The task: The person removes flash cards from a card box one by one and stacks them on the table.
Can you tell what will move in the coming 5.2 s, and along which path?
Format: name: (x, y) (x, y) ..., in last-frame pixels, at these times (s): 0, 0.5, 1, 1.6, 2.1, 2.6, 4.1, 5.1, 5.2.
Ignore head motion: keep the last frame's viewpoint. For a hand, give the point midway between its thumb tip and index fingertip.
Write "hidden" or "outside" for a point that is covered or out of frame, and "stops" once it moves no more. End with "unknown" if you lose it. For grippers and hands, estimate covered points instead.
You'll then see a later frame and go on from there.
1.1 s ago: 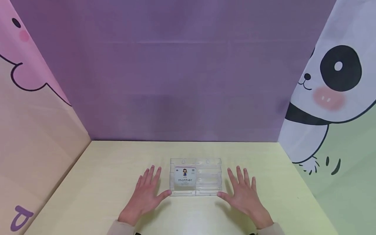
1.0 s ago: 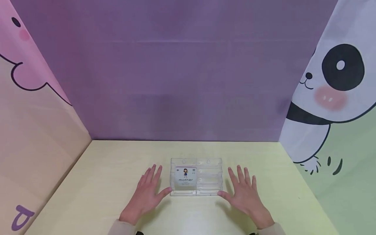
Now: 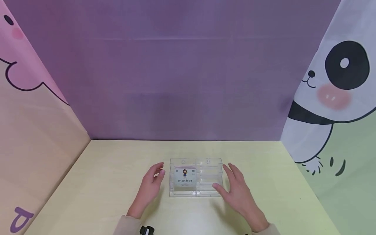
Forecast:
left hand: (160, 165) (161, 162) (164, 160) (165, 158) (168, 158) stops
right hand: (213, 173) (208, 170) (203, 169) (197, 167) (194, 167) (191, 168) (186, 169) stops

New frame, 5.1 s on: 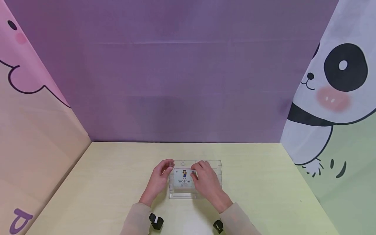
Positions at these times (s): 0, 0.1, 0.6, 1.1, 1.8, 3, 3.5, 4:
white 'mother' flash card: (185, 178) (185, 178) (185, 175) (186, 173) (189, 173) (195, 175) (197, 176) (201, 179)
right hand: (187, 170) (187, 170) (187, 168) (187, 167) (190, 166) (197, 166) (200, 167) (203, 169)

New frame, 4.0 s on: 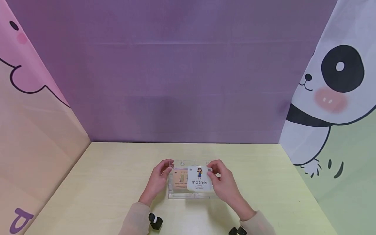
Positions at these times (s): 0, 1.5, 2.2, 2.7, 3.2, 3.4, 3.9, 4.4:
white 'mother' flash card: (200, 178) (203, 190) (203, 197) (204, 200) (204, 203) (204, 205) (203, 207) (203, 210)
right hand: (202, 169) (205, 179) (204, 185) (205, 188) (204, 192) (204, 193) (203, 195) (202, 198)

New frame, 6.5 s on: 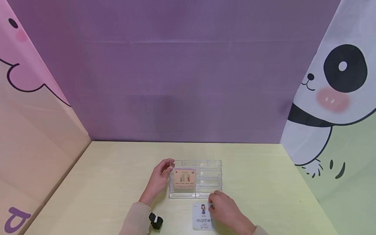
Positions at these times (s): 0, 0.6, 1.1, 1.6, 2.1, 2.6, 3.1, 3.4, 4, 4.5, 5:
right hand: (205, 204) (204, 204) (205, 203) (203, 201) (201, 196) (200, 191) (200, 186) (198, 182) (196, 178) (194, 175) (192, 172)

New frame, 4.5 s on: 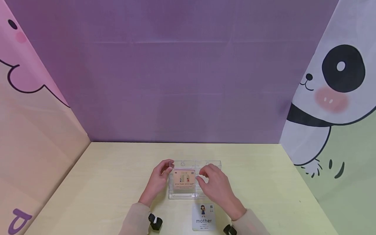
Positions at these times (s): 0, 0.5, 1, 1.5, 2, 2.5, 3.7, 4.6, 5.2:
right hand: (193, 175) (192, 172) (189, 171) (187, 169) (185, 169) (184, 170) (184, 171) (184, 170) (185, 167)

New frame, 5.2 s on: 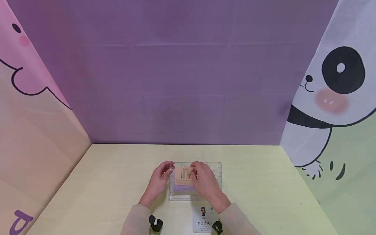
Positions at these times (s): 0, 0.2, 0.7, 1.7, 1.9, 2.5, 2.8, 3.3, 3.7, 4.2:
peach picture flash card: (185, 176) (186, 175) (186, 173) (189, 174) (190, 174) (192, 176) (193, 176) (195, 176) (197, 178) (201, 181)
right hand: (185, 168) (185, 168) (185, 166) (190, 165) (191, 165) (193, 166) (194, 167) (197, 167) (198, 169) (202, 171)

